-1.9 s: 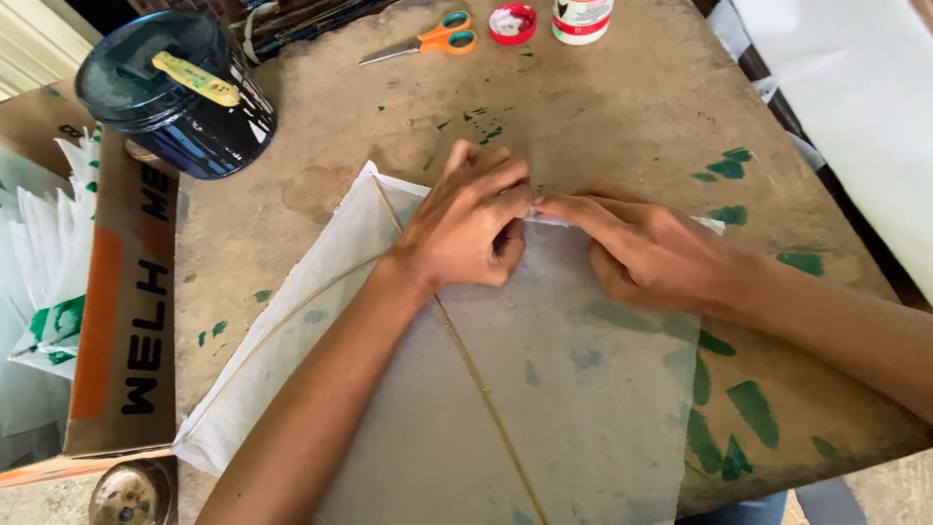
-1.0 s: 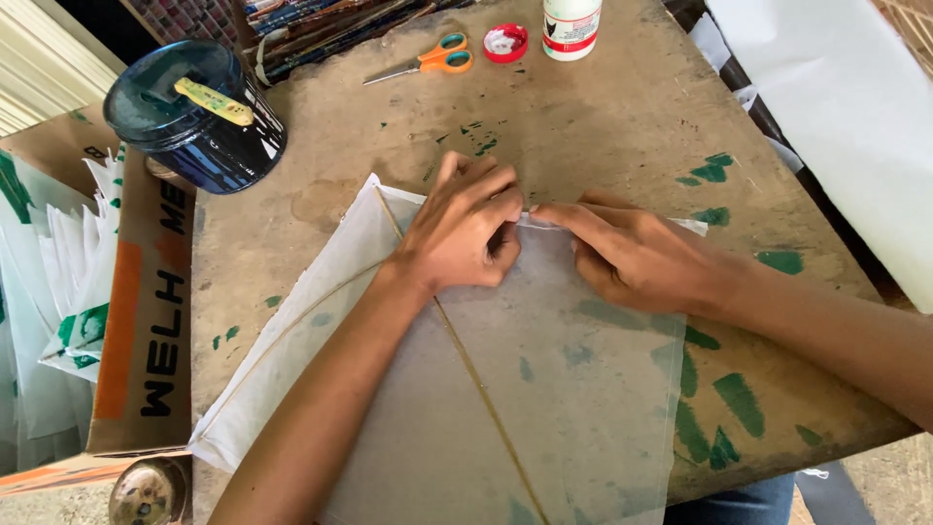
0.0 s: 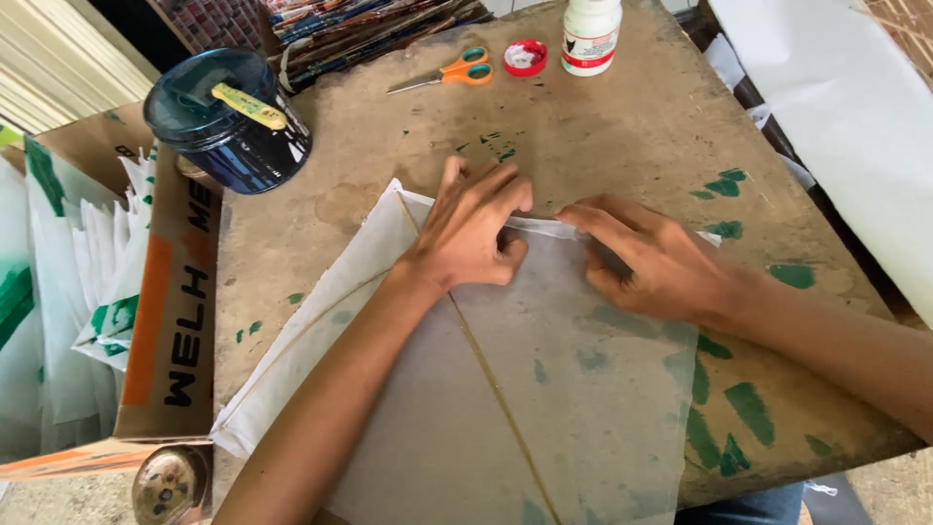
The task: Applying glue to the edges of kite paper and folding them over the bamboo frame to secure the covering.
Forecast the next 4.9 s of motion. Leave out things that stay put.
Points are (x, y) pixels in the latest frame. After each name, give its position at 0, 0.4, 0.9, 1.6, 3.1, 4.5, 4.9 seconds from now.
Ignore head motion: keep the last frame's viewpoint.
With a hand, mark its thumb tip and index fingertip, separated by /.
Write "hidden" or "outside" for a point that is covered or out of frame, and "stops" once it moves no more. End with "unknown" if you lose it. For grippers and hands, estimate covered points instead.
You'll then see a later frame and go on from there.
white paper kite with bamboo frame: (491, 382) (484, 367) stops
left hand: (505, 237)/(519, 217) (427, 218)/(439, 202) (401, 203)/(410, 190) (402, 192)/(403, 187) (417, 204)/(422, 194) (412, 203)/(412, 207) (413, 206)/(413, 207)
right hand: (598, 249)/(556, 217) (557, 249)/(521, 212) (490, 226)/(484, 214) (494, 225)/(489, 209) (493, 207)/(488, 203) (484, 221)/(467, 220) (483, 227)/(468, 222)

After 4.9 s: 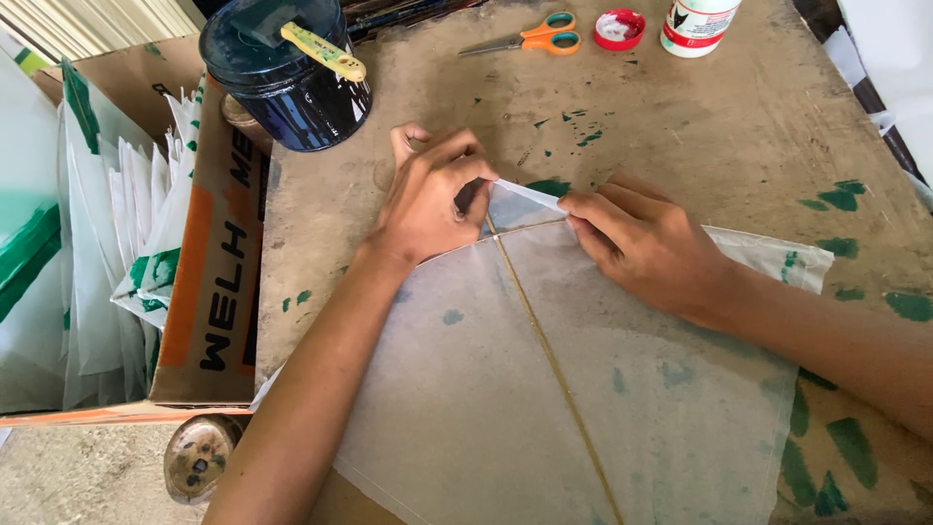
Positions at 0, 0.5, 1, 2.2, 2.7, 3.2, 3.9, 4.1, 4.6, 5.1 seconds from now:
left hand: (486, 185)/(488, 186) (484, 186)/(484, 189) (485, 187)/(485, 196) (487, 189)/(486, 197) (483, 188)/(484, 195) (483, 189)/(485, 191) (484, 189)/(486, 192) (480, 192)/(489, 193) (455, 167)/(473, 163) (451, 171)/(465, 172)
right hand: (571, 217)/(556, 210) (575, 213)/(561, 208) (571, 218)/(568, 209) (586, 235)/(556, 204) (551, 233)/(502, 189) (598, 253)/(557, 201) (617, 227)/(595, 191) (561, 219)/(527, 164) (502, 198)/(486, 153) (499, 194)/(480, 159)

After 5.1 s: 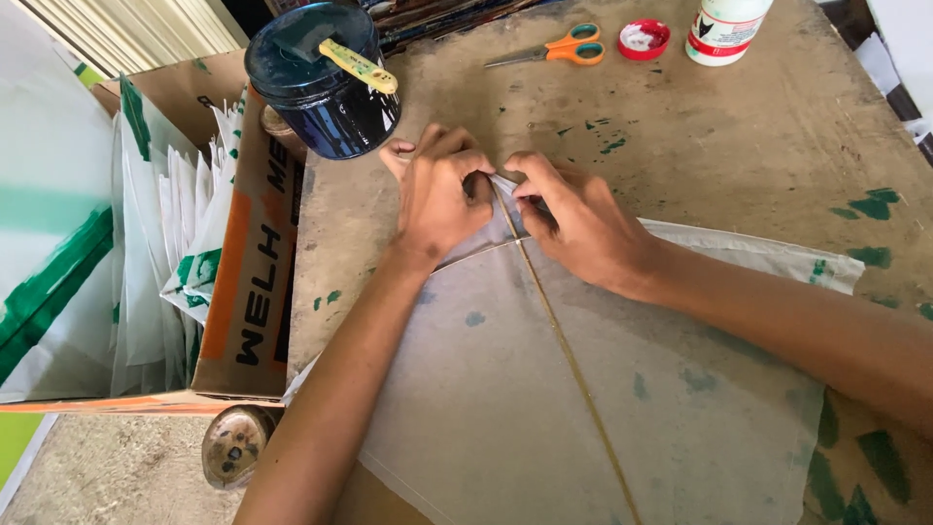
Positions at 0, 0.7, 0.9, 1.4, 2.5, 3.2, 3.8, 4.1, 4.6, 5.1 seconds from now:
left hand: (476, 179)/(490, 179) (470, 184)/(484, 190) (473, 181)/(487, 190) (469, 178)/(486, 182) (469, 180)/(479, 193) (488, 189)/(504, 203) (491, 192)/(506, 210) (490, 193)/(512, 207) (494, 188)/(513, 210) (576, 245)/(617, 239)
right hand: (522, 200)/(505, 167) (527, 207)/(503, 167) (526, 205)/(499, 168) (526, 209)/(486, 171) (530, 212)/(494, 171) (570, 214)/(519, 172) (666, 226)/(621, 190) (659, 233)/(602, 204) (664, 232)/(622, 201) (733, 250)/(682, 208)

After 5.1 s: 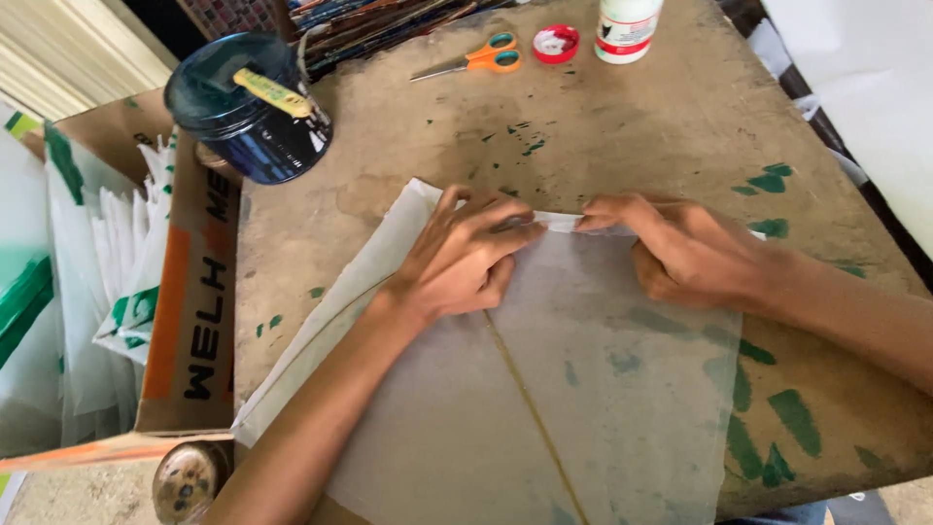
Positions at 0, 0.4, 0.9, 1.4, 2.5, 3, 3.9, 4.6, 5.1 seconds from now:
white paper kite with bamboo frame: (518, 379) (519, 379) (521, 382) (520, 382) (512, 373) (522, 379) (501, 358) (520, 311) (524, 310)
left hand: (501, 247)/(537, 237) (499, 254)/(538, 242) (502, 261)/(552, 234) (502, 262)/(563, 232) (478, 242)/(471, 221) (471, 253)/(476, 239) (559, 275)/(603, 272) (611, 229)/(605, 222) (634, 227)/(613, 234)
right hand: (642, 236)/(589, 202) (680, 207)/(618, 165) (679, 218)/(595, 189) (697, 209)/(621, 180) (597, 235)/(583, 227) (593, 235)/(578, 218) (643, 175)/(622, 133) (654, 181)/(630, 145) (658, 173)/(642, 129)

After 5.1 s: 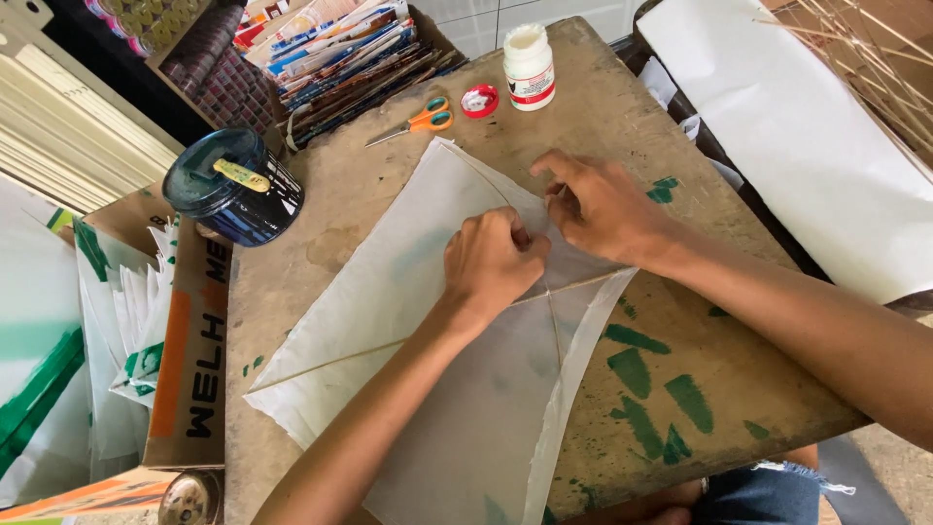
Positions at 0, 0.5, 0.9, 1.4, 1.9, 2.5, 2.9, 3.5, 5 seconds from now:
white paper kite with bamboo frame: (452, 324) (473, 328) (495, 318) (503, 326) (504, 323) (506, 317) (510, 315) stops
left hand: (535, 244)/(523, 252) (575, 262)/(564, 269) (612, 281)/(597, 290) (608, 257)/(596, 277) (604, 251)/(594, 272) (616, 242)/(594, 199) (606, 268)/(602, 186) (626, 278)/(615, 184) (625, 251)/(602, 170)
right hand: (553, 197)/(535, 162) (574, 182)/(554, 159) (597, 152)/(587, 126) (588, 159)/(583, 125) (597, 160)/(591, 127) (594, 156)/(589, 130) (595, 153)/(592, 124) (602, 153)/(603, 121) (606, 135)/(596, 122)

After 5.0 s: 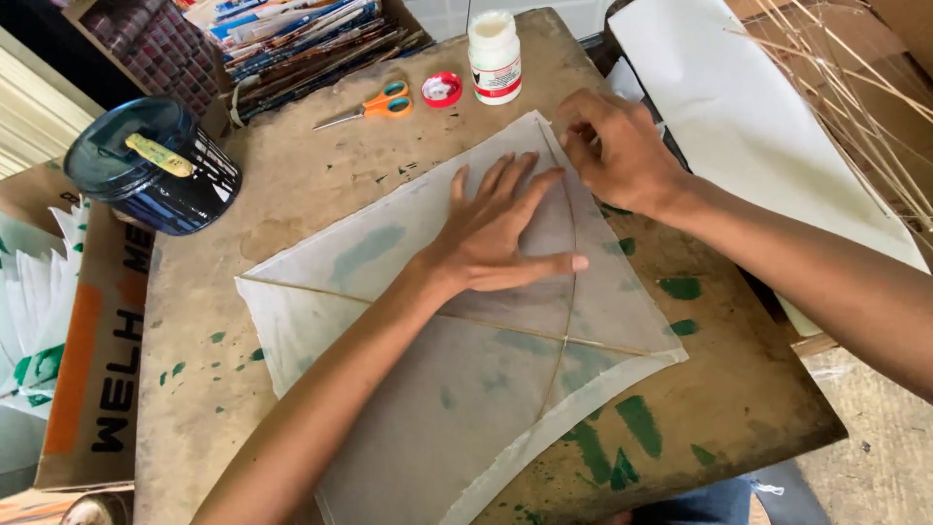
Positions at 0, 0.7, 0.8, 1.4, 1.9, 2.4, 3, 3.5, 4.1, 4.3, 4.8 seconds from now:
white glue bottle with red label: (494, 60) (496, 47) (499, 53) (509, 72) (507, 71) (509, 70) (508, 71) (506, 71) (495, 65) stops
left hand: (584, 263)/(565, 174) (537, 65)/(470, 41) (526, 71)/(477, 49) (529, 96)/(506, 47) (522, 99)/(508, 48) (522, 95)/(508, 48) (523, 102)/(506, 47) (523, 102)/(506, 48) (519, 87)/(495, 46) (515, 86)/(456, 26) (539, 158)/(536, 132)
right hand: (571, 136)/(561, 121) (543, 95)/(539, 59) (555, 92)/(546, 48) (545, 83)/(539, 54) (554, 87)/(537, 65) (558, 73)/(539, 66) (561, 79)/(541, 64) (554, 94)/(539, 64) (571, 121)/(549, 83) (562, 119)/(548, 100) (556, 134)/(549, 109)

